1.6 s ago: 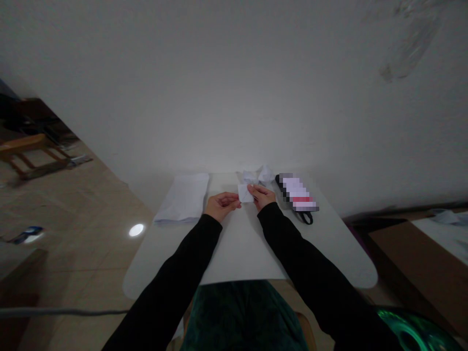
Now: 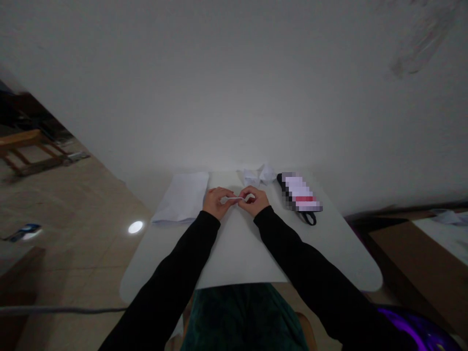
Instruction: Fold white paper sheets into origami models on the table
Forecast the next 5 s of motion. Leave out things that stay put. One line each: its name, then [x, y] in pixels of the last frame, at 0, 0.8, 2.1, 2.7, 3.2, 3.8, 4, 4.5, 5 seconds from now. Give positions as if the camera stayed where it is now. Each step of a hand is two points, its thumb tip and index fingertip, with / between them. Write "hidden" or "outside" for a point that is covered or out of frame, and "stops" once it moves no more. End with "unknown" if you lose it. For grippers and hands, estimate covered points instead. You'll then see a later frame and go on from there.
left hand: [238, 199]/[235, 198] [236, 201]/[236, 200] [240, 206]/[241, 204] [240, 202]/[237, 201] [241, 203]/[236, 202] [239, 205]/[236, 203] [240, 205]/[236, 204] [235, 204]/[237, 207] [224, 205]/[230, 201]
right hand: [238, 200]/[240, 199] [245, 196]/[242, 197] [243, 200]/[242, 200] [242, 200]/[239, 199] [242, 200]/[240, 198] [242, 199]/[239, 198] [242, 200]/[239, 199] [241, 209]/[236, 204] [234, 206]/[231, 210]

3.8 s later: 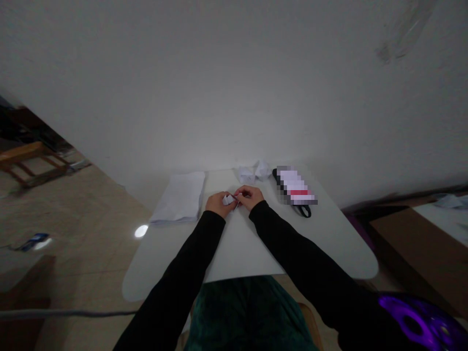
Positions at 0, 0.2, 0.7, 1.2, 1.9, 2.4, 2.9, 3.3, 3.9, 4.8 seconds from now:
small folded white paper: [229, 199] [229, 200] [233, 205] [225, 203] [227, 198] [230, 206] [241, 190] [239, 188] [228, 203] [230, 202]
left hand: [236, 202]/[233, 200] [236, 202]/[233, 201] [230, 201]/[234, 204] [220, 202]/[227, 199] [214, 186]/[235, 186] [225, 185]/[243, 186] [244, 196]/[239, 183] [237, 197]/[236, 185] [220, 187]/[236, 188] [222, 185]/[237, 186]
right hand: [238, 196]/[235, 195] [239, 197]/[235, 196] [237, 206]/[232, 201] [230, 203]/[228, 208] [231, 203]/[223, 196] [228, 205]/[227, 206] [242, 190]/[241, 188] [238, 191]/[237, 192] [228, 204]/[228, 204] [229, 201]/[229, 201]

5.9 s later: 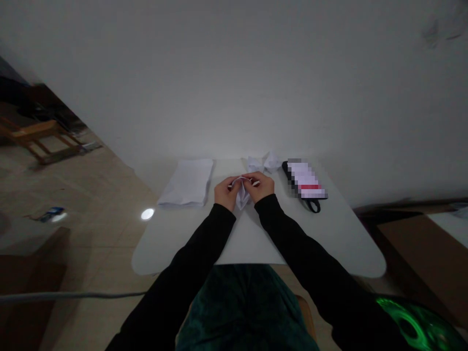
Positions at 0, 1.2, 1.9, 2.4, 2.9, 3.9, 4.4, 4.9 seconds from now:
small folded white paper: [242, 192] [241, 193] [241, 193] [241, 190] [242, 187] [241, 180] stops
left hand: [240, 181]/[244, 178] [242, 182]/[242, 181] [242, 181]/[239, 186] [243, 182]/[237, 191] [244, 183]/[244, 187] [240, 183]/[242, 189] [239, 185]/[240, 193] [237, 184]/[239, 182]
right hand: [245, 180]/[242, 178] [243, 182]/[248, 184] [244, 182]/[247, 183] [245, 182]/[248, 182] [247, 182]/[248, 179] [243, 182]/[247, 187] [242, 183]/[243, 188] [241, 182]/[243, 190]

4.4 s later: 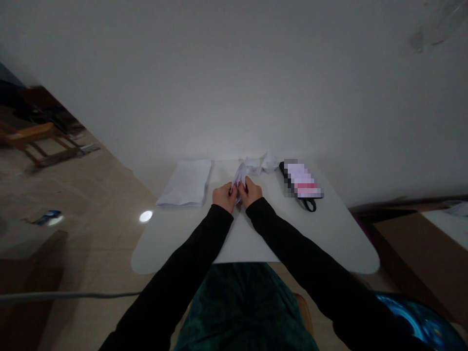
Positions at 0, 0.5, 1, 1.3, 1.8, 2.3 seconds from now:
left hand: [237, 185]/[238, 193] [235, 184]/[237, 182] [234, 184]/[237, 187] [236, 186]/[238, 190] [234, 179]/[233, 190] [237, 180]/[238, 189]

